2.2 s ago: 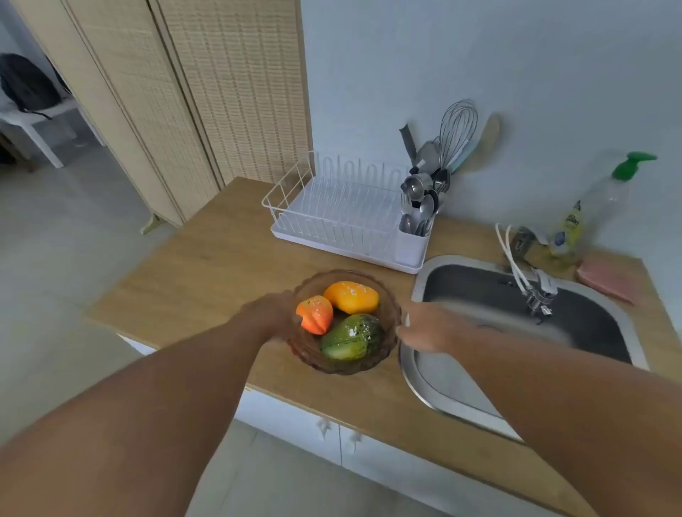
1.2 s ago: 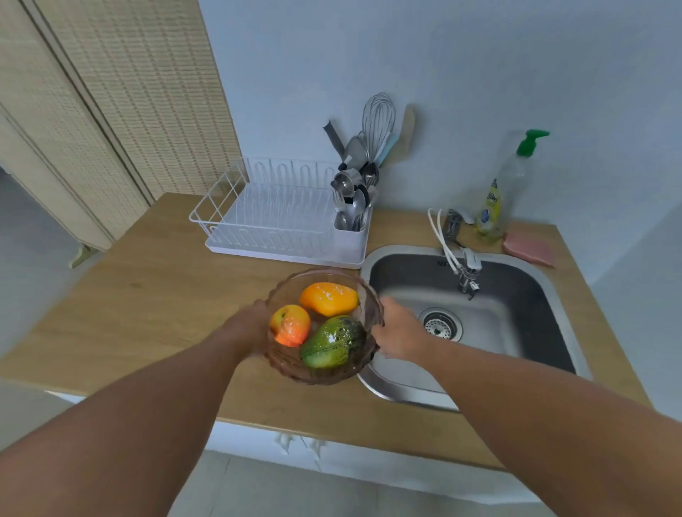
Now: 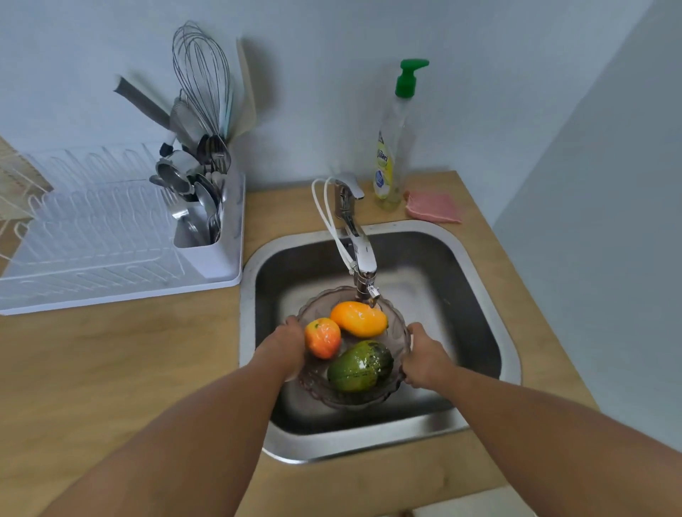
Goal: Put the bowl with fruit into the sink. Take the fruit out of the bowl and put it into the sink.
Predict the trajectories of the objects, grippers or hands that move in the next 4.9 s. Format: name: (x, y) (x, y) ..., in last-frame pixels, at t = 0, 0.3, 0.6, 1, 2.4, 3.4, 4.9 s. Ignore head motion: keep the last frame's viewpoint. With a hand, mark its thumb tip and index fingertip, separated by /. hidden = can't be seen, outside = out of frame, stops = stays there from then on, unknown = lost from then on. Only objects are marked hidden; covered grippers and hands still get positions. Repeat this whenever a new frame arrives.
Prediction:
yellow-orange mango: (359, 319) (360, 324) (356, 323) (360, 323) (402, 293) stops
red-orange peach: (323, 338) (325, 342) (326, 343) (332, 343) (332, 343) (324, 343) (427, 323)
green avocado: (360, 367) (361, 372) (356, 373) (357, 381) stops
left hand: (292, 352)/(290, 322) (296, 359)/(295, 331) (307, 338)/(297, 322) (347, 331)/(337, 303) (407, 304)/(386, 284) (323, 364)/(319, 321) (416, 328)/(411, 300)
right hand: (400, 358)/(403, 342) (400, 358)/(403, 343) (398, 345)/(402, 334) (386, 321)/(386, 312) (422, 307)/(422, 282) (331, 358)/(334, 327) (434, 332)/(444, 319)

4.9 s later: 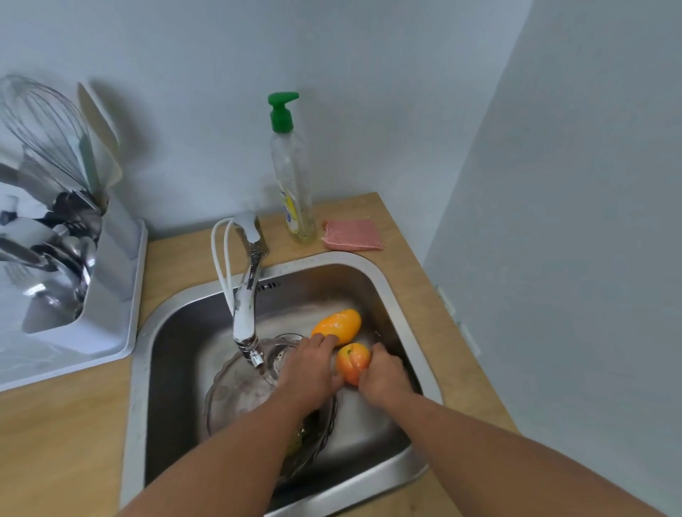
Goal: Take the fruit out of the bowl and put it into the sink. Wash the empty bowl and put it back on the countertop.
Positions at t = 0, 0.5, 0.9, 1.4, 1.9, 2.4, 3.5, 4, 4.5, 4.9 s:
brown glass bowl with scalloped rim: (271, 408) (271, 408) (271, 408) (271, 408) (271, 408) (267, 411) (271, 399) (271, 383) (265, 375) (266, 363)
green avocado: (297, 439) (292, 423) (290, 423) (356, 406) (368, 423) (327, 461) stops
left hand: (341, 372)/(337, 340) (273, 463)/(266, 400) (280, 461)/(272, 417) (360, 433)/(341, 399) (365, 438)/(349, 411) (223, 421)/(195, 404) (212, 443)/(209, 427) (215, 430)/(211, 409) (209, 420)/(207, 402) (222, 404)/(218, 384)
right hand: (360, 374)/(373, 355) (307, 436)/(307, 402) (301, 439)/(294, 382) (383, 414)/(367, 373) (385, 400)/(376, 391) (319, 400)/(326, 406) (262, 247)/(246, 254) (259, 246)/(243, 252) (257, 403)/(249, 370) (257, 380)/(260, 345)

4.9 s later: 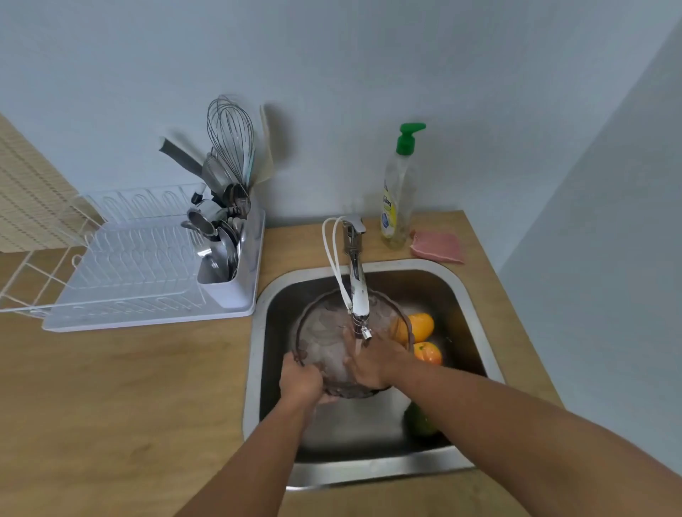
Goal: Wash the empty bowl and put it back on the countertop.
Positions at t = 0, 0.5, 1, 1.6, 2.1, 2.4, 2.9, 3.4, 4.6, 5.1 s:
brown glass bowl with scalloped rim: (352, 343) (344, 339) (334, 352) (345, 371) (356, 378) (343, 366) (345, 372) (347, 383) (355, 380) (280, 353)
left hand: (316, 369)/(313, 352) (306, 368)/(302, 351) (297, 380)/(296, 365) (306, 348)/(292, 345) (297, 366)/(305, 386) (283, 366)/(296, 379) (285, 371)/(302, 380) (293, 366)/(312, 376) (304, 365)/(307, 345) (201, 328)/(214, 317)
right hand: (346, 355)/(347, 328) (342, 362)/(339, 334) (341, 378)/(351, 370) (377, 351)/(380, 374) (389, 323)/(380, 341) (346, 338)/(360, 319) (348, 329)/(350, 322) (319, 356)/(310, 333) (401, 402)/(381, 366) (315, 395)/(312, 350)

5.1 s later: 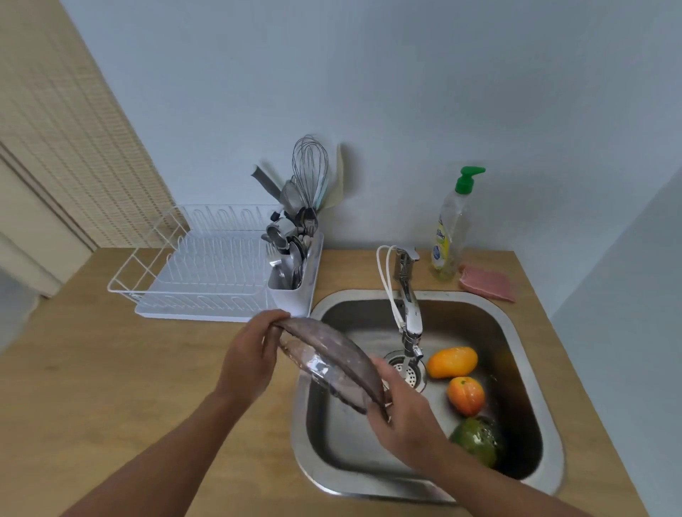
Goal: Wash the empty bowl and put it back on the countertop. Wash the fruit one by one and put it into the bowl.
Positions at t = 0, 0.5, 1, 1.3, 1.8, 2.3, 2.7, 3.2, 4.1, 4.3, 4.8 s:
brown glass bowl with scalloped rim: (330, 362) (199, 383) (184, 400) stops
yellow-orange mango: (452, 362) (452, 362) (452, 362) (452, 362) (452, 362) (442, 363) (413, 391) (411, 407) (412, 395) (401, 365) (406, 386)
left hand: (276, 324)/(286, 317) (140, 369)/(146, 357) (134, 377)/(127, 358) (289, 352)/(291, 342) (446, 381)/(439, 374) (441, 363)/(429, 358) (397, 382)/(402, 392) (402, 374)/(419, 387) (412, 355)/(416, 366) (380, 345)/(405, 363) (393, 358)/(406, 361)
right hand: (366, 402)/(366, 359) (246, 357)/(245, 352) (232, 369)/(239, 372) (331, 365)/(330, 380) (474, 363)/(471, 353) (461, 361)/(460, 342) (431, 381)/(424, 354) (401, 358)/(403, 364) (410, 348)/(401, 355) (404, 372)/(410, 354) (404, 337)/(399, 340)

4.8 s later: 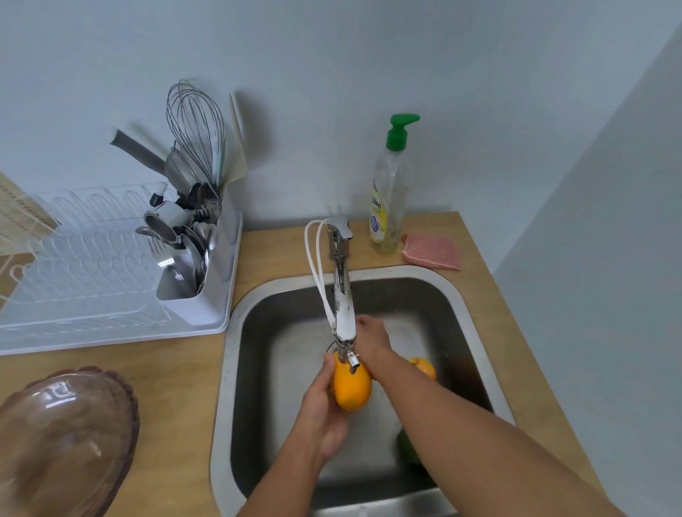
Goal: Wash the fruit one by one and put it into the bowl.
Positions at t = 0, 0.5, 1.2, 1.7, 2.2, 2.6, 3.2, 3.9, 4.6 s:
yellow-orange mango: (352, 383) (357, 363) (348, 390) (325, 420) (25, 382) (42, 430) (32, 434) stops
red-orange peach: (422, 371) (422, 371) (422, 371) (422, 371) (422, 371) (422, 371) (422, 371) (411, 373) (345, 401)
left hand: (332, 358)/(349, 356) (331, 351)/(357, 363) (323, 359)/(323, 376) (311, 391)/(301, 394) outside (12, 456)/outside (227, 386)/(232, 382) (399, 366)/(410, 382) (341, 373)/(364, 377)
right hand: (345, 326)/(340, 330) (337, 363)/(330, 353) (368, 373)/(360, 383) (350, 411)/(342, 423) (56, 350)/(69, 328) (53, 416)/(71, 388) (241, 375)/(235, 373) (423, 366)/(420, 354) (341, 367)/(339, 378)

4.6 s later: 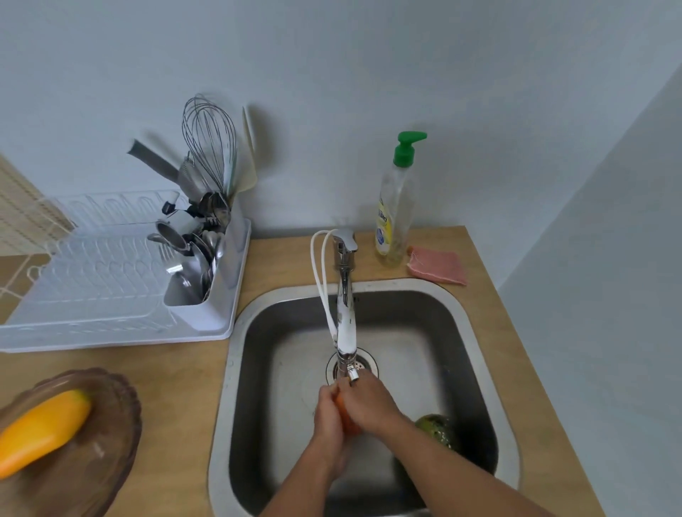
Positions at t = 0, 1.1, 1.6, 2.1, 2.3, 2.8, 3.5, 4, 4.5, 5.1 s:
red-orange peach: (344, 413) (346, 386) (358, 406) (339, 386) (347, 398) (336, 412) (199, 383) outside outside outside
left hand: (342, 384)/(365, 390) (329, 363)/(356, 375) (343, 376)/(361, 381) (362, 385)/(350, 362) (360, 419)/(347, 370) (342, 409)/(326, 389) (205, 371)/(185, 353) outside outside (222, 373)/(218, 357)
right hand: (342, 378)/(339, 389) (353, 355)/(337, 366) (353, 356)/(345, 370) (359, 374)/(342, 375) (349, 378)/(342, 388) (350, 409)/(341, 400) (225, 359)/(218, 358) outside outside/(13, 487) (268, 380)/(263, 366)

